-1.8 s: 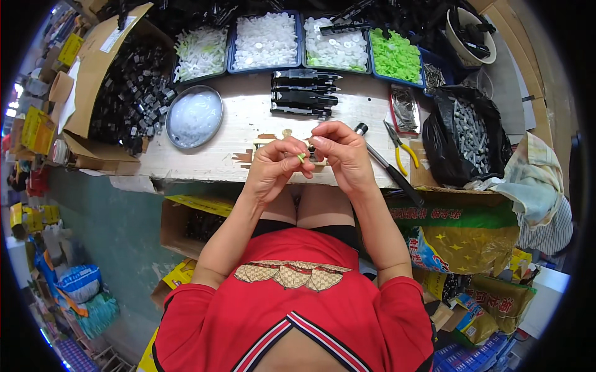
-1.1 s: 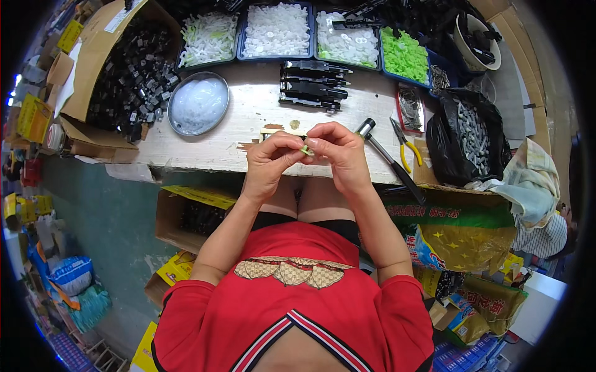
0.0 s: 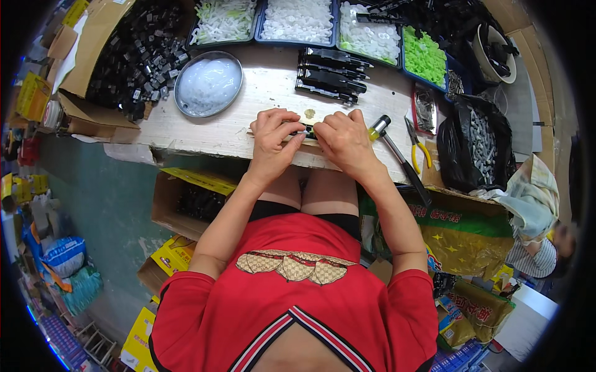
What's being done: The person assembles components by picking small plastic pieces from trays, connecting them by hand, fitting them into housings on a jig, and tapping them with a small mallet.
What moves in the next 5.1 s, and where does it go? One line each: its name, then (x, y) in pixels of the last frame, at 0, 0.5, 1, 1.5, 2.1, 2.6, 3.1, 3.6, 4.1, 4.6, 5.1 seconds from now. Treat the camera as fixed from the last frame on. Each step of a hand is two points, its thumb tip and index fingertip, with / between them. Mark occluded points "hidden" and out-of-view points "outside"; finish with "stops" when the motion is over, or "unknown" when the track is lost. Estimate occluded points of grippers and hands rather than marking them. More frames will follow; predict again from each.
thin white plastic rod: hidden hidden hidden hidden hidden (204, 1) (185, 102) (192, 100) (232, 106) (299, 120) (305, 135)
small grey plastic tube: hidden hidden hidden hidden hidden hidden hidden (481, 149) (367, 130) (320, 125) (319, 137)
left hand: (302, 138)/(302, 132) (304, 136)/(303, 132) (305, 134)/(305, 125) (295, 112)/(295, 102) (233, 32)/(235, 23) (210, 3)/(208, 4) (183, 107)/(183, 99) (186, 100)/(187, 97) (205, 101)/(204, 93) (290, 127)/(292, 118) (295, 137)/(301, 131)
right hand: (320, 135)/(322, 135) (314, 137)/(312, 135) (360, 129)/(360, 125) (479, 158)/(484, 152) (470, 156)/(473, 147) (470, 148)/(471, 145) (482, 142)/(480, 143) (495, 141)/(491, 135) (375, 139)/(368, 127) (325, 135)/(321, 121) (325, 142)/(320, 130)

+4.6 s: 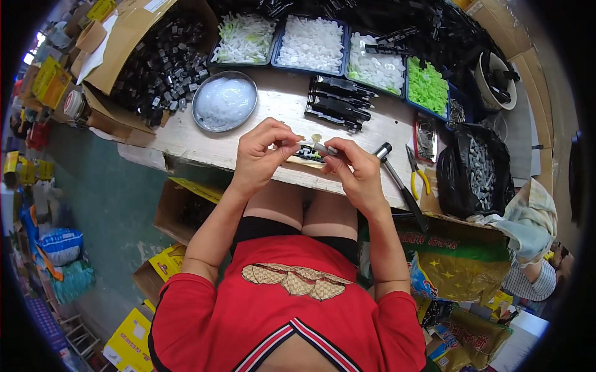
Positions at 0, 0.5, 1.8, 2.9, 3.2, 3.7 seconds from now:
thin white plastic rod: (305, 142) (311, 157) hidden hidden hidden hidden
left hand: (297, 148)/(299, 140) (301, 158)/(307, 153) (315, 161)/(313, 149) (315, 160)/(313, 152) (314, 160)/(312, 158) (315, 159)/(312, 158)
right hand: (329, 158)/(326, 144) (329, 165)/(325, 153) (339, 164)/(338, 155) (338, 165)/(338, 155) (339, 165)/(337, 156) (348, 170)/(341, 162)

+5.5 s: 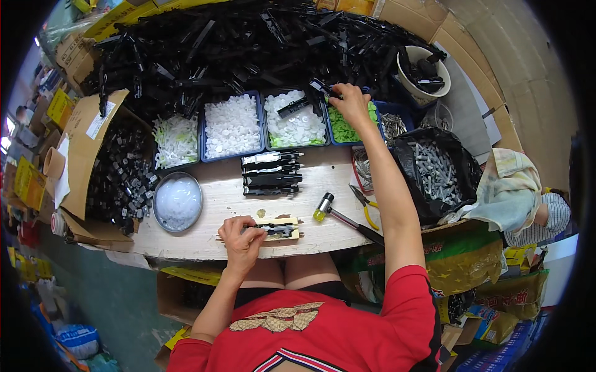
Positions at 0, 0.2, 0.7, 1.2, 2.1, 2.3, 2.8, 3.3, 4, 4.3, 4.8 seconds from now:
black plastic housing half: (323, 88) (314, 104) (284, 115) stops
black plastic housing half: hidden hidden hidden hidden (346, 233) (351, 275) (348, 258) hidden hidden hidden hidden
left hand: (264, 235)/(262, 233) (264, 235)/(261, 233) (265, 235)/(262, 234) (266, 234)/(263, 233) (260, 231)/(257, 230) (262, 227)/(258, 226) (256, 222)/(254, 220) (253, 217)/(252, 214) (247, 214)/(245, 213) (254, 220)/(252, 218) (262, 228)/(260, 226)
right hand: (332, 100)/(334, 90) (313, 94)/(322, 88) (321, 78)/(324, 83) (332, 91)/(343, 89) (353, 228)/(340, 226) (354, 266)/(344, 266) (348, 253)/(348, 254) (359, 227)/(361, 228) (424, 347)/(398, 350) unknown

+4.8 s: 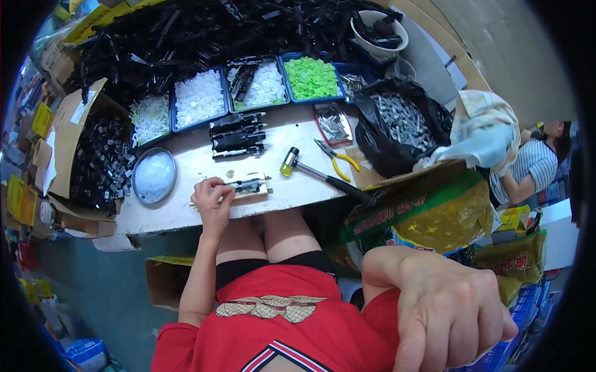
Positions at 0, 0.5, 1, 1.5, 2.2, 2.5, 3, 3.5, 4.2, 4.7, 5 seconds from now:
small mallet with yellow tip: (323, 177) (323, 177) (323, 177) (323, 177) (323, 177) (323, 177) (323, 177) (314, 174) (272, 191) (268, 184) (253, 179)
black plastic housing cover: hidden hidden (331, 56) (326, 55) (227, 188) (219, 190) (235, 188) (240, 187) (238, 186) (239, 186) (235, 190)
left hand: (231, 193)/(229, 191) (233, 202)/(231, 199) (233, 199)/(230, 196) (233, 202)/(230, 198) (207, 203)/(202, 195) (207, 201)/(197, 183) (212, 201)/(215, 183) (216, 199)/(233, 186) (221, 198)/(233, 187) (215, 194)/(227, 173) (215, 198)/(218, 165)
right hand: (519, 332)/(472, 339) (342, 64)/(345, 66) (327, 45)/(331, 48) (338, 34)/(330, 36) (227, 195)/(220, 182) (219, 197)/(214, 186) (274, 177)/(275, 164) (311, 174)/(309, 166) (267, 190)/(267, 181) (260, 184)/(264, 176) (247, 181)/(245, 173)

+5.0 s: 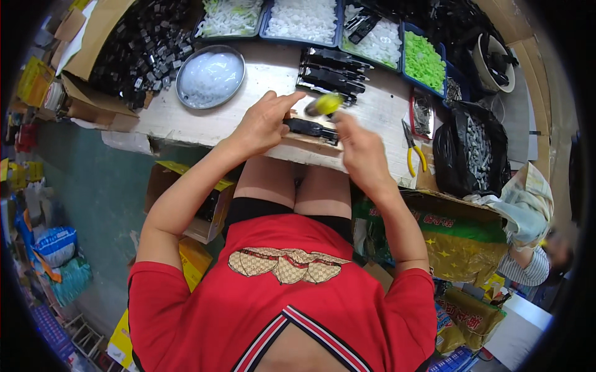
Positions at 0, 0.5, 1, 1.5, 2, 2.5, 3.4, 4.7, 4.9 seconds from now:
small mallet with yellow tip: (350, 132) (348, 106) (341, 121) (398, 150) (396, 155) stops
black housing with inner parts: (311, 132) (311, 132) (311, 132) (341, 89) hidden hidden hidden hidden hidden
black plastic housing half: (364, 28) (364, 28) (364, 28) (364, 28) (368, 29) (400, 12) (325, 126) (308, 127) (307, 127)
black plastic housing cover: (311, 128) (310, 125) (308, 126) (343, 84) hidden hidden hidden hidden hidden
small glossy black cap: hidden hidden hidden hidden hidden (159, 87) (170, 99) (287, 120) (286, 120)
left hand: (282, 126)/(305, 93) (303, 152)/(316, 137) (303, 150)/(316, 137) (319, 92)/(331, 82) (306, 70)/(312, 58) (162, 89)/(156, 85) (163, 104)/(163, 94) (284, 123)/(291, 111) (286, 124)/(288, 113)
right hand: (336, 128)/(335, 118) (335, 99)/(331, 89) (335, 114)/(334, 107) (387, 136)/(390, 130) (372, 50)/(361, 35) (411, 15)/(413, 10) (293, 138)/(286, 120) (322, 126)/(319, 120) (321, 127)/(317, 121)

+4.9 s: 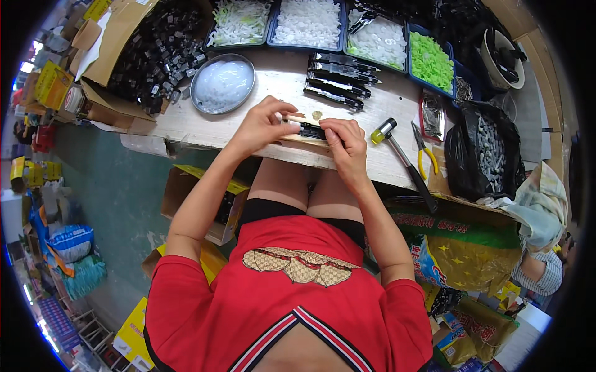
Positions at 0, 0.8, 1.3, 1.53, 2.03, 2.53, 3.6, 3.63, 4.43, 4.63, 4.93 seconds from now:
left hand: (295, 130)/(296, 119) (294, 62)/(290, 54) (304, 32)/(300, 20) (300, 23)/(301, 15) (299, 24)/(303, 19) (307, 138)/(311, 124) (312, 153)/(316, 123) (313, 153)/(317, 122) (302, 139)/(307, 127) (305, 135)/(308, 125) (293, 120)/(294, 108)
right hand: (327, 132)/(323, 127) (434, 111)/(434, 107) (438, 116)/(437, 114) (439, 115)/(438, 113) (436, 114)/(435, 110) (337, 137)/(331, 131) (322, 145)/(319, 139) (322, 145)/(319, 138) (312, 137)/(313, 132) (310, 134)/(312, 129) (317, 128)/(317, 126)

